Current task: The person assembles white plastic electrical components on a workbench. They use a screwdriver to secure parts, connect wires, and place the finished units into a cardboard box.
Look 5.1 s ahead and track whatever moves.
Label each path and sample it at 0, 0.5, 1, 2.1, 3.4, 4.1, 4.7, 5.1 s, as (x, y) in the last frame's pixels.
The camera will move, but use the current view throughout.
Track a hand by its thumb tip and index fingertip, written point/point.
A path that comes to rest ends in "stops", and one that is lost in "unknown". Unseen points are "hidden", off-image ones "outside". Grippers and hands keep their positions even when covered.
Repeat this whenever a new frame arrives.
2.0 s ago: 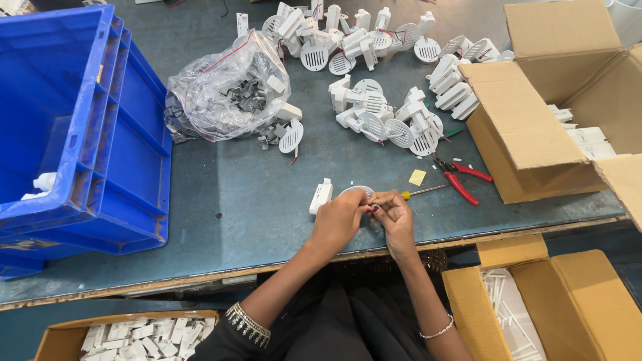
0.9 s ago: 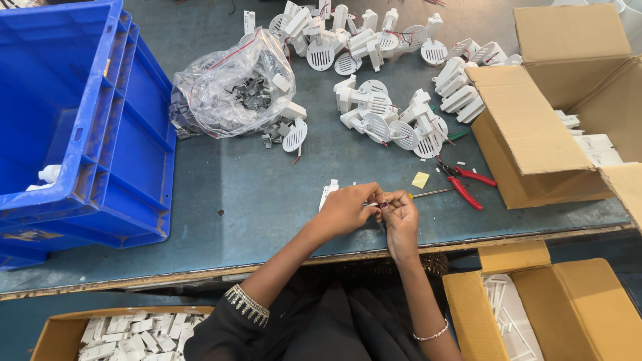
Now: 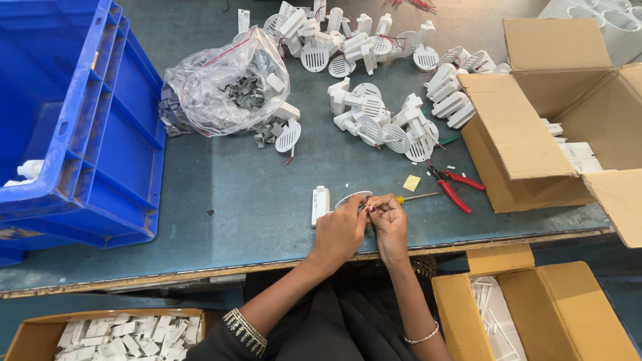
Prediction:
white track adapter with round vented disc: (333, 205) (331, 210) (320, 199) stops
left hand: (365, 212)/(360, 205) (363, 220)/(358, 219) (347, 212)/(345, 212) (349, 214)/(348, 210) (346, 213)/(344, 209) stops
right hand: (371, 207)/(376, 206) (368, 210)/(374, 208) (356, 211)/(356, 212) (577, 161)/(590, 147) (561, 161)/(545, 150) (542, 159)/(540, 153) (527, 154)/(519, 143) (521, 151)/(519, 143)

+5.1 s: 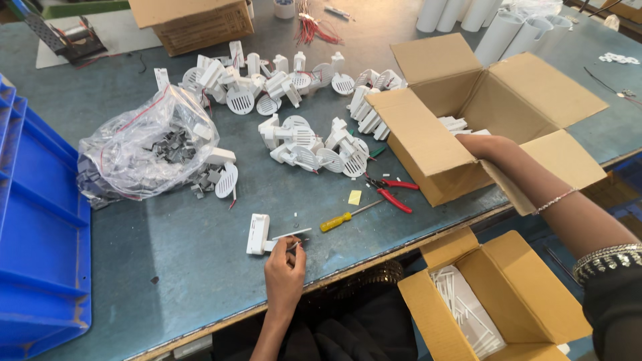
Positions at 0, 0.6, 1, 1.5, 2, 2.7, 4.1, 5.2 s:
white rectangular driver module: hidden hidden (506, 133) (364, 255) (346, 249) (328, 257) stops
yellow-handled screwdriver: (348, 217) (348, 217) (348, 217) (348, 217) (348, 217) (348, 217) (377, 234) (332, 237)
left hand: (299, 247)/(298, 243) (300, 246)/(298, 243) (305, 245)/(304, 242) (305, 248)/(304, 242) (305, 250)/(303, 243) (301, 252)/(299, 247) (300, 258)/(300, 255) (299, 261)/(298, 256)
right hand: (443, 155)/(441, 148) (450, 140)/(446, 133) (528, 134)/(523, 141) (378, 225)/(378, 237) (362, 260)/(343, 239) (338, 268)/(327, 245) (413, 213)/(408, 241) (353, 213)/(359, 241)

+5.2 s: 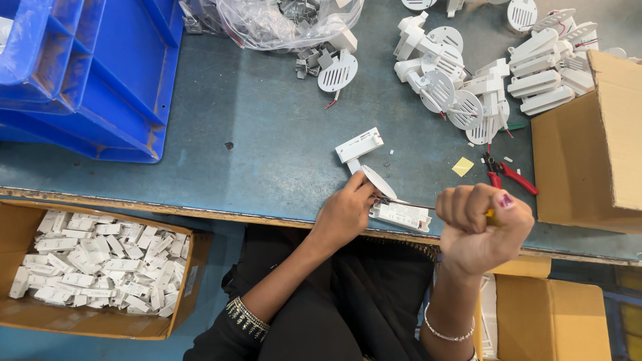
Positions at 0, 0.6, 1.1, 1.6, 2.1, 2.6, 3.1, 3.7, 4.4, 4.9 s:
yellow-handled screwdriver: (456, 211) (471, 217) (475, 207) (465, 218) (460, 212) (462, 214) (463, 214) (465, 214) (476, 220) (470, 216)
right hand: (509, 201)/(483, 231) (531, 204)/(498, 235) (520, 190)/(490, 222) (520, 212)/(490, 242) (505, 203)/(479, 232) (513, 201)/(484, 233) (511, 200)/(484, 229) (520, 199)/(490, 230) (537, 207)/(504, 237) (524, 199)/(497, 230)

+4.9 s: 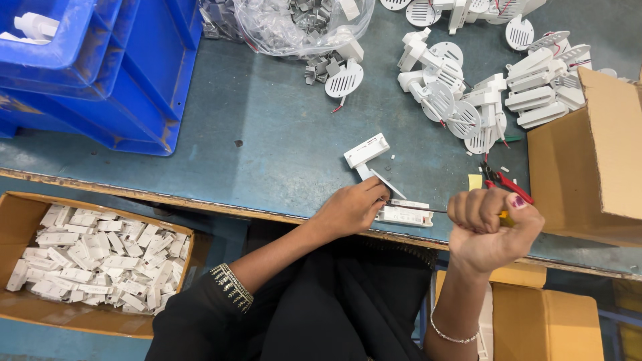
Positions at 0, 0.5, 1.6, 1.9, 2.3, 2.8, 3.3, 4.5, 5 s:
white track adapter with round vented disc: (369, 163) (383, 164) (378, 166) stops
yellow-handled screwdriver: (469, 214) (467, 206) (463, 205) (461, 206) (461, 206) (458, 206) stops
right hand: (520, 199)/(495, 230) (514, 189)/(492, 219) (508, 190)/(486, 222) (507, 190)/(485, 220) (505, 189)/(484, 221) (503, 190)/(480, 222) (505, 192)/(483, 220) (500, 194)/(479, 224) (499, 196)/(477, 225)

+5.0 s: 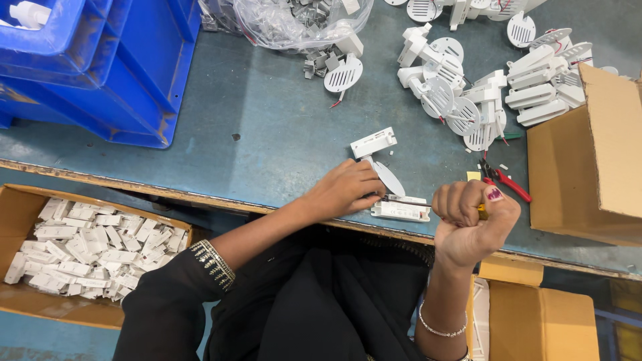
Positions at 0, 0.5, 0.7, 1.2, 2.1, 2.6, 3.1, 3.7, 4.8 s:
yellow-handled screwdriver: (453, 207) (452, 205) (452, 204) (458, 206) (459, 193) (459, 188) (465, 181) stops
small grey plastic cover: hidden hidden hidden hidden hidden hidden (309, 68) hidden (426, 211)
left hand: (378, 201)/(380, 194) (379, 206)/(382, 199) (380, 201)/(381, 197) (384, 204)/(386, 198) (380, 200)/(393, 188) (338, 142)/(343, 131) (315, 76)/(313, 56) (390, 219)/(399, 201) (374, 197)/(388, 184)
right hand: (496, 193)/(474, 222) (494, 190)/(473, 221) (495, 189)/(473, 220) (506, 190)/(481, 220) (477, 207)/(476, 218) (429, 195)/(428, 192) (450, 196)/(446, 191) (410, 214)/(413, 201) (409, 212)/(424, 194)

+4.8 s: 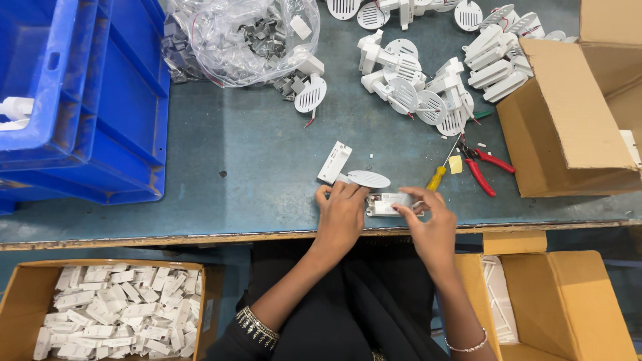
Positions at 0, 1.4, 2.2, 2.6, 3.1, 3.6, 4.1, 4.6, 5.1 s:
white track adapter with round vented disc: (348, 172) (343, 183) (342, 187) (342, 189) (341, 190) (343, 190) stops
small grey plastic cover: (411, 204) (384, 203) (380, 204) (378, 204) (377, 207) (375, 216) (378, 210) hidden hidden
left hand: (359, 201)/(370, 187) (362, 213)/(365, 195) (375, 218)/(367, 199) (375, 217)/(367, 200) (374, 218)/(367, 198) (369, 219)/(367, 199) (380, 218)/(374, 202) (377, 218)/(374, 205) (373, 223)/(374, 205)
right hand: (395, 208)/(405, 189) (385, 211)/(383, 193) (383, 213)/(380, 195) (382, 211)/(380, 195) (382, 209)/(380, 196) (384, 221)/(384, 195) (381, 223)/(383, 207) (385, 226)/(384, 202) (384, 227)/(390, 207)

